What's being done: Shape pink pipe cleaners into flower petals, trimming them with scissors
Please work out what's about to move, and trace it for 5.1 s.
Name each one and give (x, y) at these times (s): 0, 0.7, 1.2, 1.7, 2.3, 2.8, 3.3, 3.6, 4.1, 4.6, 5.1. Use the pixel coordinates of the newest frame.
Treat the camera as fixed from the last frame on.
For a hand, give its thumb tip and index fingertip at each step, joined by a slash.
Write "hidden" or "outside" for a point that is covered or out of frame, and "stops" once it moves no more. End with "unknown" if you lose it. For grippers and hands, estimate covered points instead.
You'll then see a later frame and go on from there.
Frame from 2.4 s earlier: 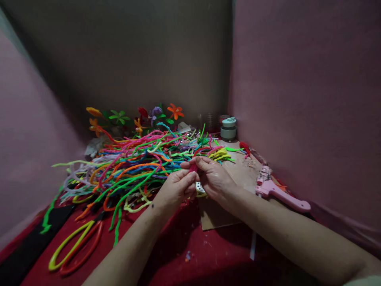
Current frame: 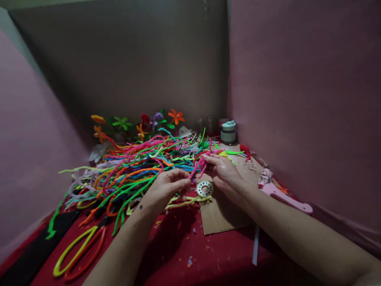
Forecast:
pink pipe cleaner petal: (199, 167) (195, 169) (194, 168) (187, 174) (192, 170) (190, 173) (192, 172) (193, 171) (191, 174) (190, 174) (187, 177)
scissors with yellow and red handles: (86, 244) (86, 244) (87, 246) (124, 233) (168, 218) (169, 218) (169, 217) (148, 224) (74, 263) (84, 248) (92, 235)
left hand: (193, 181)/(191, 181) (166, 183)/(166, 188) (86, 251)/(88, 248) unknown
right hand: (202, 156)/(204, 156) (191, 171)/(193, 174) (184, 173)/(187, 175) (178, 179)/(178, 183) (182, 176)/(180, 182) (180, 184)/(179, 186) (180, 181)/(181, 185) (184, 177)/(183, 181) (181, 180)/(181, 184) (181, 182)/(180, 185) (180, 189)/(180, 188)

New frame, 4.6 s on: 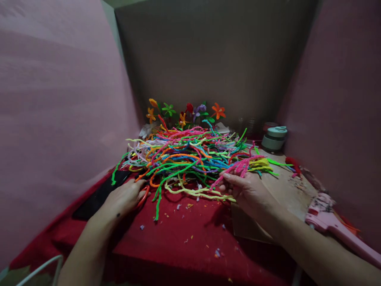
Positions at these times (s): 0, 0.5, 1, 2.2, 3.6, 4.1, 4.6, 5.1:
pink pipe cleaner petal: (235, 169) (233, 171) (229, 171) (222, 172) (222, 171) (225, 178) (226, 178) (223, 175)
scissors with yellow and red handles: (136, 200) (142, 193) stops
right hand: (224, 174)/(222, 178) (225, 180)/(224, 180) (232, 163)/(229, 176) (223, 175)/(229, 182) (225, 176)/(227, 178) (226, 176)/(224, 177) (226, 176)/(225, 176) (225, 177)/(226, 180)

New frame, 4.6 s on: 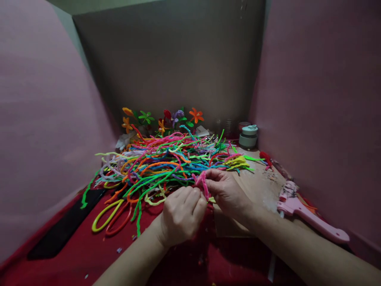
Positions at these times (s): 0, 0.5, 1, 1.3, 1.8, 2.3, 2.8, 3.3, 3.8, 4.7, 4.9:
pink pipe cleaner petal: (202, 182) (199, 180) (202, 178) (202, 179) (201, 179) (202, 177) (196, 175) (198, 172) (199, 173) stops
left hand: (202, 201)/(206, 201) (194, 184)/(200, 183) (196, 197)/(193, 207) (196, 207)/(193, 217) (198, 181)/(198, 182) (203, 182)/(200, 189) (196, 181)/(193, 185) (197, 185)/(192, 187) (192, 187)/(191, 191) (195, 188)/(193, 192) (197, 187)/(195, 193)
right hand: (200, 180)/(201, 180) (200, 181)/(202, 184) (203, 181)/(205, 183) (203, 182)/(205, 184) (200, 181)/(201, 184) (198, 182)/(199, 185) (201, 177)/(202, 181) (204, 174)/(206, 177) (199, 181)/(203, 185) stops

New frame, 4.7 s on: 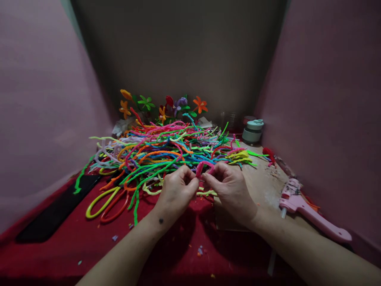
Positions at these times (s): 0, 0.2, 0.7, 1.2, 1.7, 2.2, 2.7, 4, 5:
pink pipe cleaner petal: (203, 167) (204, 167) (210, 167) (205, 179) (204, 179) (206, 178) (200, 170) (199, 174) (202, 169)
left hand: (197, 180)/(195, 184) (199, 179)/(197, 185) (203, 178)/(201, 179) (201, 179)/(195, 186) (192, 177)/(187, 182) (205, 182)/(201, 192) (203, 178)/(197, 179) (199, 173)/(197, 176) (197, 179)/(199, 182)
right hand: (205, 173)/(209, 179) (203, 175)/(207, 180) (207, 167)/(206, 171) (208, 170)/(208, 173) (208, 167)/(205, 171) (206, 171)/(208, 179) (203, 172)/(202, 180) (199, 182)/(198, 185) (200, 178)/(204, 180)

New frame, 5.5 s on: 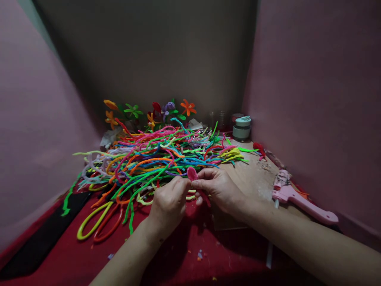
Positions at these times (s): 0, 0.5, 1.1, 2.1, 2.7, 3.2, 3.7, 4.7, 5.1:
pink pipe cleaner petal: (192, 174) (191, 175) (191, 176) (192, 184) (193, 182) (196, 178) (204, 161) (199, 169) (196, 169)
left hand: (187, 188)/(192, 192) (194, 178)/(194, 179) (192, 180)/(194, 184) (191, 178)/(191, 182) (195, 177)/(193, 182) (193, 173)/(194, 179) (202, 178)/(201, 184) (203, 173)/(199, 181) (200, 174)/(196, 183)
right hand: (192, 183)/(196, 183) (195, 180)/(195, 191) (196, 179)/(198, 190) (189, 189)/(195, 199) (192, 189)/(195, 197) (193, 188)/(195, 188) (200, 166)/(206, 173) (204, 164)/(203, 172) (198, 169)/(198, 172)

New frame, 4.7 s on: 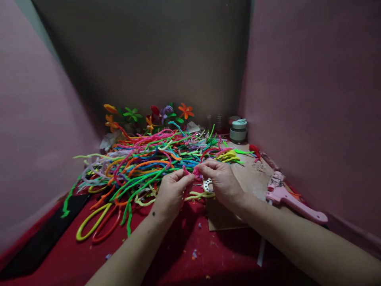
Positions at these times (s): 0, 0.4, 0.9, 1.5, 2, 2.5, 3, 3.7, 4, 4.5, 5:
pink pipe cleaner petal: (194, 172) (191, 171) (193, 173) (196, 171) (197, 173) (194, 175) (195, 178) (190, 182) (189, 192) (197, 179) (190, 189)
left hand: (198, 175)/(194, 183) (195, 176)/(191, 185) (194, 176)/(192, 182) (191, 175)/(189, 174) (190, 181)/(191, 183) (191, 178)/(191, 186) (192, 183)/(190, 190) (179, 172)/(184, 178) (188, 185)/(195, 197) (195, 188)/(188, 199) (188, 188)/(190, 197)
right hand: (199, 167)/(198, 174) (193, 172)/(193, 174) (196, 166)/(195, 174) (192, 176)/(196, 177) (194, 181)/(197, 184) (192, 177)/(191, 179) (197, 179)/(196, 186) (196, 178)/(197, 182) (193, 182)/(194, 185) (196, 181)/(196, 185) (196, 183)/(196, 185)

